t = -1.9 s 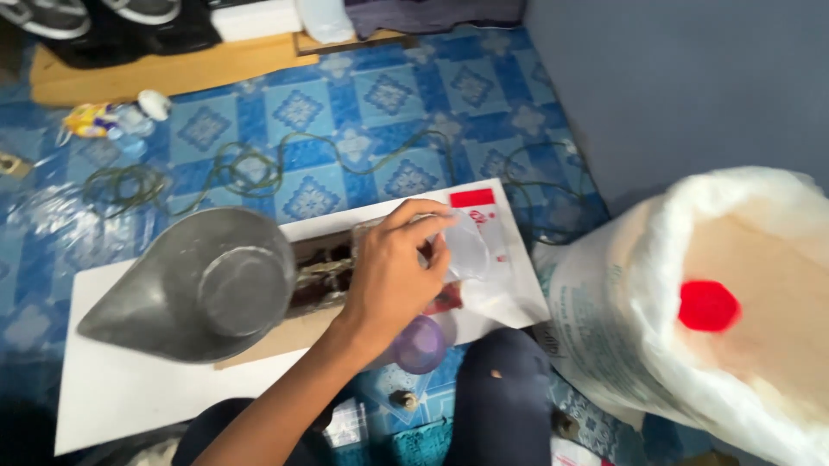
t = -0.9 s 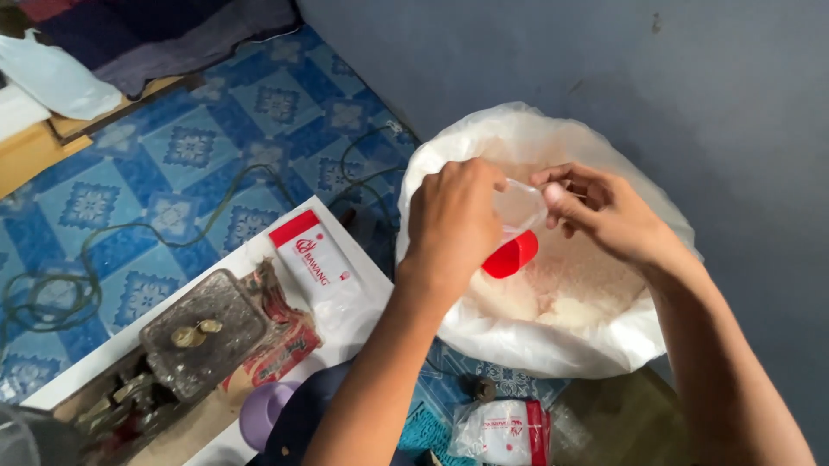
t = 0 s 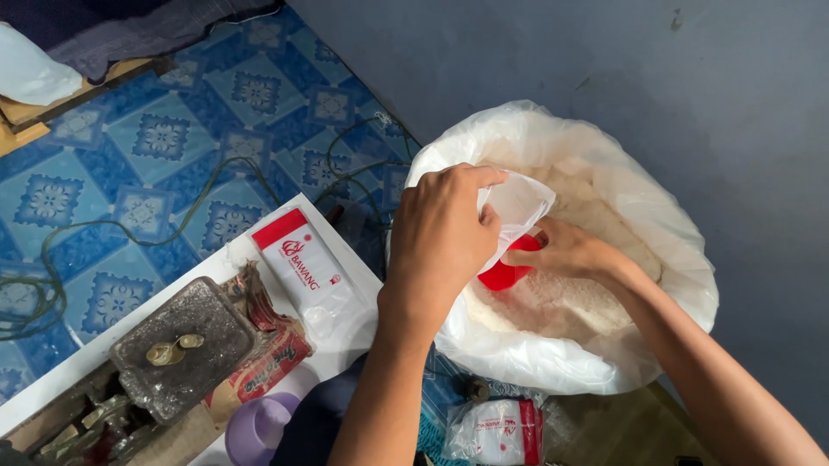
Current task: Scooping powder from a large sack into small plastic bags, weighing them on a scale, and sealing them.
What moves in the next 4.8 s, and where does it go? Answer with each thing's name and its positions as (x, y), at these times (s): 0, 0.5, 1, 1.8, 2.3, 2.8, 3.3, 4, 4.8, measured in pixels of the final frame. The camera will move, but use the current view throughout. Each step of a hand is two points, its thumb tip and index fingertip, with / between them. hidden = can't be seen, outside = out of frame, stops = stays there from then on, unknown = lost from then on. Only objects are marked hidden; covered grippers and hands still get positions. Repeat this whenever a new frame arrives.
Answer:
red plastic scoop cup: (508, 263) (526, 226) (512, 253) (607, 221) (574, 201) (571, 205) (574, 205) (574, 200) (572, 193)
left hand: (486, 209)/(496, 175) (491, 209)/(504, 173) (483, 214)/(501, 178) (478, 225)/(497, 192) (490, 232)/(506, 192) (504, 236)/(507, 193) (519, 240)/(522, 211) (528, 244)/(522, 214) (516, 225)/(520, 218)
right hand: (498, 258)/(515, 229) (505, 252)/(534, 208) (488, 273)/(502, 238) (644, 205)/(627, 197) (594, 174)/(588, 184) (564, 190)/(586, 189) (553, 202)/(597, 198) (546, 197)/(608, 192) (527, 199)/(611, 180)

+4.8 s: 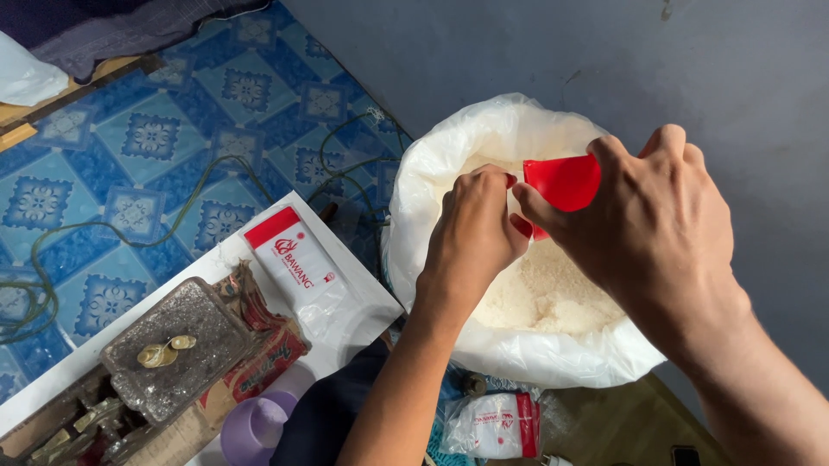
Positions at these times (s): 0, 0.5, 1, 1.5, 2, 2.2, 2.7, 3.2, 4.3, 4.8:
small clear plastic bag: (513, 205) (512, 202) (522, 197) (519, 198) (514, 206) (511, 213) (509, 213) (507, 215) (519, 198) (515, 187)
red plastic scoop cup: (561, 186) (561, 172) (616, 160) (536, 266) (515, 250) (515, 250) (515, 250) (515, 250) (515, 250) (509, 242)
left hand: (506, 220)/(510, 213) (510, 218)/(516, 203) (509, 213)/(514, 176) (503, 209)/(509, 183) (503, 207)/(512, 188) (504, 197)/(506, 198) (503, 198)/(504, 197) (480, 203)/(492, 190) (496, 210)/(501, 181) (490, 197)/(494, 168)
right hand: (516, 193)/(601, 173) (506, 189)/(608, 160) (580, 155)/(658, 135) (535, 255)/(544, 243) (530, 181)/(538, 225) (534, 187)/(546, 227) (539, 196)/(559, 230) (531, 201)/(569, 234) (569, 156)/(551, 206) (492, 250)/(523, 226)

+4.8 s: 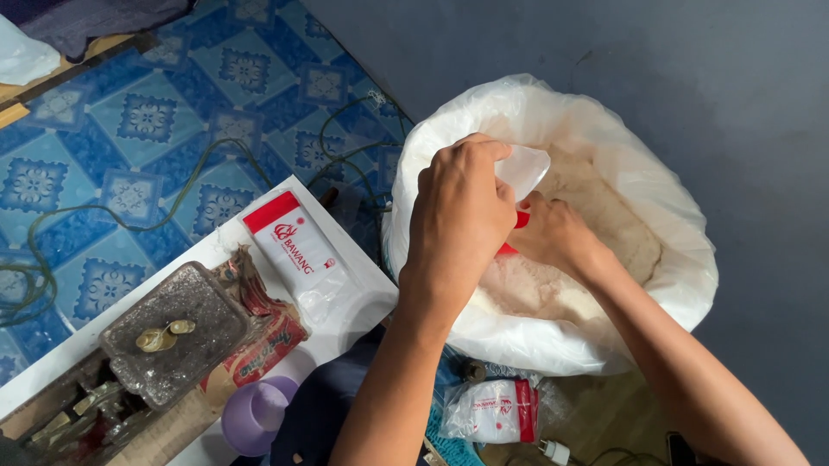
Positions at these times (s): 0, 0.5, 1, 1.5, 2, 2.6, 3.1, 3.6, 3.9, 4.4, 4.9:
small clear plastic bag: (522, 172) (526, 179) (526, 178) (524, 175) (519, 179) (523, 180) (525, 185) (524, 187) (520, 189) (527, 184) (523, 176)
red plastic scoop cup: (513, 229) (541, 214) (532, 230) (529, 249) (593, 202) (596, 164) (588, 164) (578, 161) (572, 156) (584, 149) (584, 214)
left hand: (497, 182)/(501, 152) (506, 192)/(512, 158) (504, 193)/(510, 156) (506, 194)/(510, 153) (505, 198)/(508, 154) (513, 203)/(514, 153) (521, 207)/(520, 155) (523, 211)/(521, 189) (515, 209)/(517, 197) (522, 206)/(520, 171) (506, 192)/(508, 150)
right hand: (496, 237)/(528, 213) (524, 241)/(549, 190) (520, 264)/(531, 206) (525, 248)/(527, 217) (623, 192)/(604, 191) (599, 151)/(619, 154) (557, 168)/(617, 149) (539, 172)/(622, 145) (524, 174)/(622, 150) (539, 155)/(639, 117) (569, 247)/(603, 174)

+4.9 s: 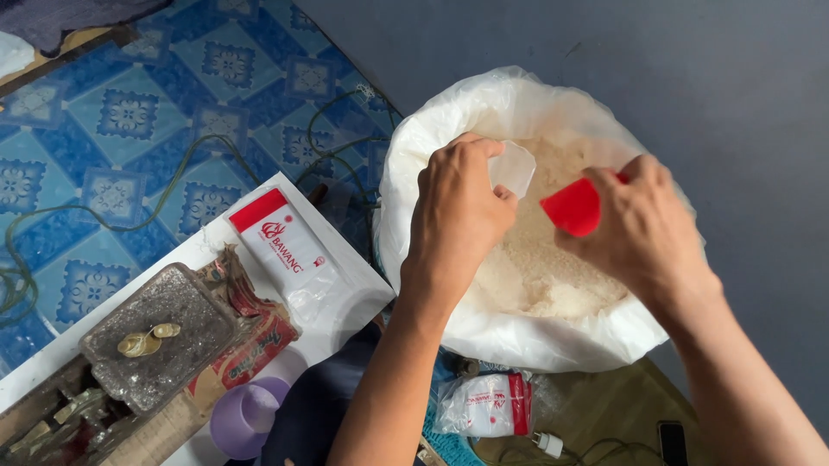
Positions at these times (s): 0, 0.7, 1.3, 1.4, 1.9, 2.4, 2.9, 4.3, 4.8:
red plastic scoop cup: (574, 207) (547, 270) (547, 241) (554, 221) (533, 192) (530, 200) (521, 239) (565, 145) (557, 139)
left hand: (495, 187)/(497, 143) (493, 188)/(499, 142) (495, 187)/(492, 147) (495, 185)/(492, 146) (495, 183)/(493, 143) (491, 182)/(489, 142) (494, 180)/(490, 136) (516, 197)/(508, 146) (514, 192)/(510, 178)
right hand: (560, 240)/(593, 166) (542, 312)/(536, 246) (557, 284)/(536, 220) (556, 265)/(551, 198) (514, 230)/(530, 175) (516, 231)/(534, 183) (527, 231)/(524, 207) (530, 139)/(604, 140) (517, 143)/(605, 140)

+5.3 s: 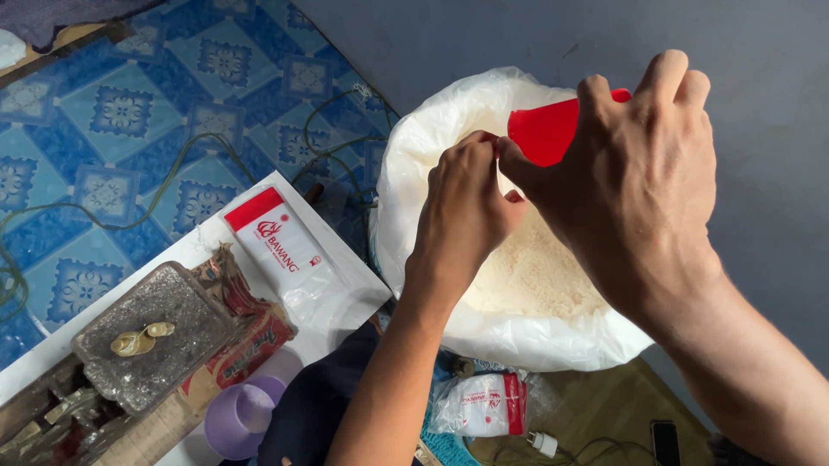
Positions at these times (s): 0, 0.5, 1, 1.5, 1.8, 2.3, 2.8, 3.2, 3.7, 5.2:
small clear plastic bag: (505, 181) (510, 170) (519, 168) (509, 173) (506, 185) (503, 190) (518, 164) (523, 156) (523, 154) (516, 164)
red plastic scoop cup: (548, 132) (612, 173) (509, 230) (509, 230) (509, 230) (509, 230) (509, 230) (506, 225) (508, 220) (596, 144)
left hand: (505, 193)/(514, 178) (500, 188)/(509, 146) (495, 180)/(516, 137) (476, 166)/(511, 148) (474, 166)/(504, 158) (473, 169)/(504, 158) (487, 171)/(503, 143) (495, 171)/(511, 131) (494, 169)/(510, 126) (514, 191)/(509, 138)
right hand: (495, 139)/(599, 133) (617, 154)/(641, 192) (542, 176)/(556, 190) (527, 161)/(568, 194) (532, 168)/(565, 194) (531, 177)/(554, 203) (545, 138)/(542, 184) (472, 229)/(504, 201) (476, 247)/(507, 204) (581, 133)/(647, 127)

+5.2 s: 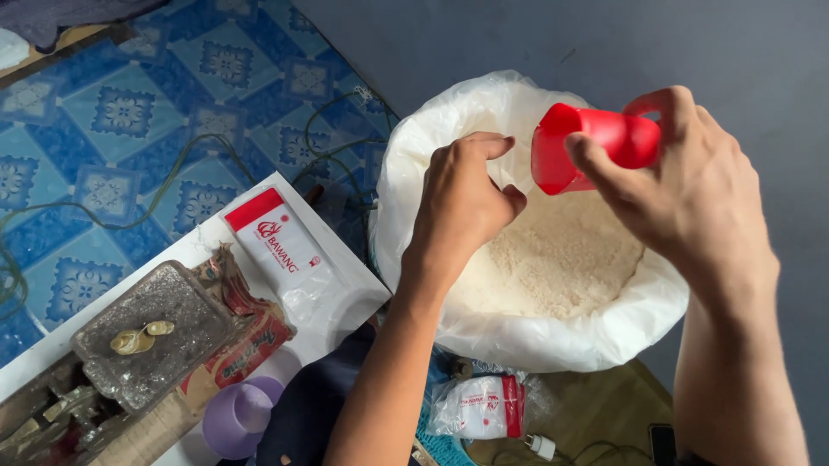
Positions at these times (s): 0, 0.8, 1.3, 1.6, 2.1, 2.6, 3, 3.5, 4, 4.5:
small clear plastic bag: (513, 167) (514, 171) (503, 174) (514, 171) (510, 172) (506, 171) (510, 169) (511, 185) stops
red plastic scoop cup: (589, 148) (574, 143) (559, 143) (587, 136) (528, 237) (507, 230) stops
left hand: (511, 193)/(506, 141) (518, 194)/(510, 149) (512, 168)/(504, 155) (511, 195)/(505, 149) (487, 187)/(504, 144) (485, 178)/(509, 149) (494, 178)/(524, 153) (483, 181)/(509, 186) (480, 177)/(497, 152) (475, 182)/(490, 147)
right hand: (576, 137)/(641, 131) (530, 152)/(628, 116) (502, 164)/(617, 117) (536, 147)/(650, 100) (515, 251)/(546, 210) (534, 170)/(556, 193) (541, 190)/(561, 207) (544, 176)/(574, 199) (540, 182)/(588, 201) (550, 176)/(605, 202)

